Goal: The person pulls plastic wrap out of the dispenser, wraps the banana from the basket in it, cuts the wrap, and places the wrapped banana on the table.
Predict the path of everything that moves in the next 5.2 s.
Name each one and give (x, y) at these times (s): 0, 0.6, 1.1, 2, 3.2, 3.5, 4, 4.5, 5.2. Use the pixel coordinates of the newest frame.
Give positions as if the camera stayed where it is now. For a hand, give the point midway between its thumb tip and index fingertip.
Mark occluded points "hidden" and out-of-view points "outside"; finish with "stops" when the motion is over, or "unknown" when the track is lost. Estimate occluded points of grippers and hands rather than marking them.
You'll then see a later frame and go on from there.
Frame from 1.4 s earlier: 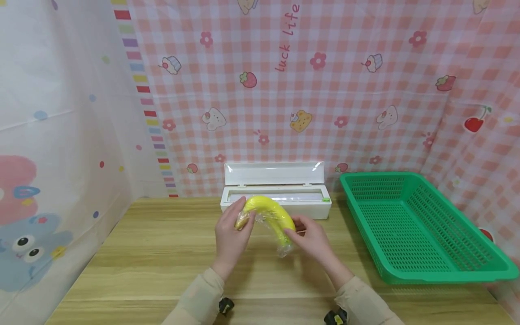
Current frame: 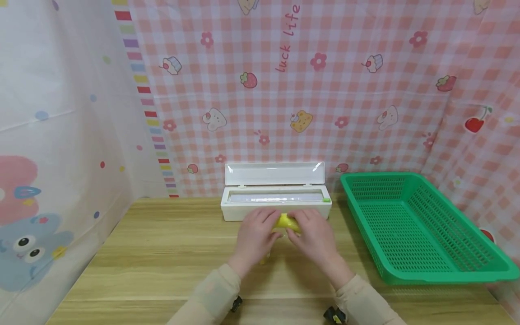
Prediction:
yellow banana in clear plastic wrap: (284, 222) (284, 224) (275, 238) (279, 242) (284, 244) stops
right hand: (286, 220) (281, 220) (281, 222) (284, 223) (289, 215) (288, 215) (285, 219) (293, 210) (284, 233)

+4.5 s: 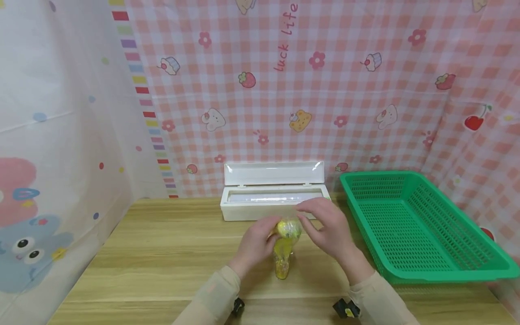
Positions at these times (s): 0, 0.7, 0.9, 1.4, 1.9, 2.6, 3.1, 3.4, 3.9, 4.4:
yellow banana in clear plastic wrap: (284, 245) (283, 245) (282, 245) (281, 246) (283, 245) (286, 232) (285, 225) (286, 225) (288, 221) (290, 215)
left hand: (281, 224) (279, 223) (279, 224) (279, 226) (279, 225) (272, 217) (268, 214) stops
right hand: (293, 210) (284, 233) (283, 232) (278, 230) (282, 226) (297, 216) (293, 223) (292, 226) (297, 226) (304, 221)

